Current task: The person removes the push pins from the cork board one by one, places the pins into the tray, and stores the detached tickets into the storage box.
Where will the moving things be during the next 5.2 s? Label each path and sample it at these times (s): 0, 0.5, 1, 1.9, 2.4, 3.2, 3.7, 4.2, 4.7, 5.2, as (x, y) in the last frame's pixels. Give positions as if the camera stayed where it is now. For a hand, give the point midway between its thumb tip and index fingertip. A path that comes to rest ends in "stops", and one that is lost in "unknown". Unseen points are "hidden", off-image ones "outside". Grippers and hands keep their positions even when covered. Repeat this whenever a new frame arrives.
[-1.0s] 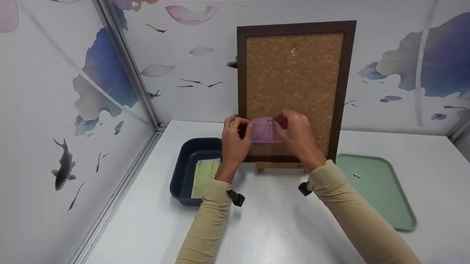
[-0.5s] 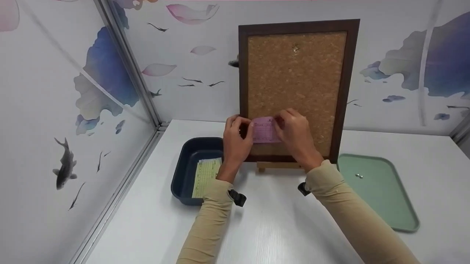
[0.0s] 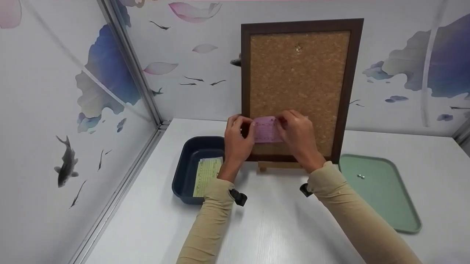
pink paper ticket: (268, 129) (268, 129) (270, 128) (265, 131) (253, 134) (236, 139) (221, 148) (214, 151) (207, 170) (205, 173)
small metal push pin: (276, 118) (276, 118) (280, 120) (312, 124) (331, 131) (365, 156) (366, 163) (364, 169) (362, 174) (362, 175)
left hand: (257, 124) (257, 123) (256, 122) (242, 125) (232, 128) (216, 133) (203, 134) (196, 133) (201, 145) (202, 144)
right hand: (280, 121) (280, 121) (283, 123) (314, 127) (336, 134) (369, 157) (369, 163) (367, 168) (365, 173) (364, 174)

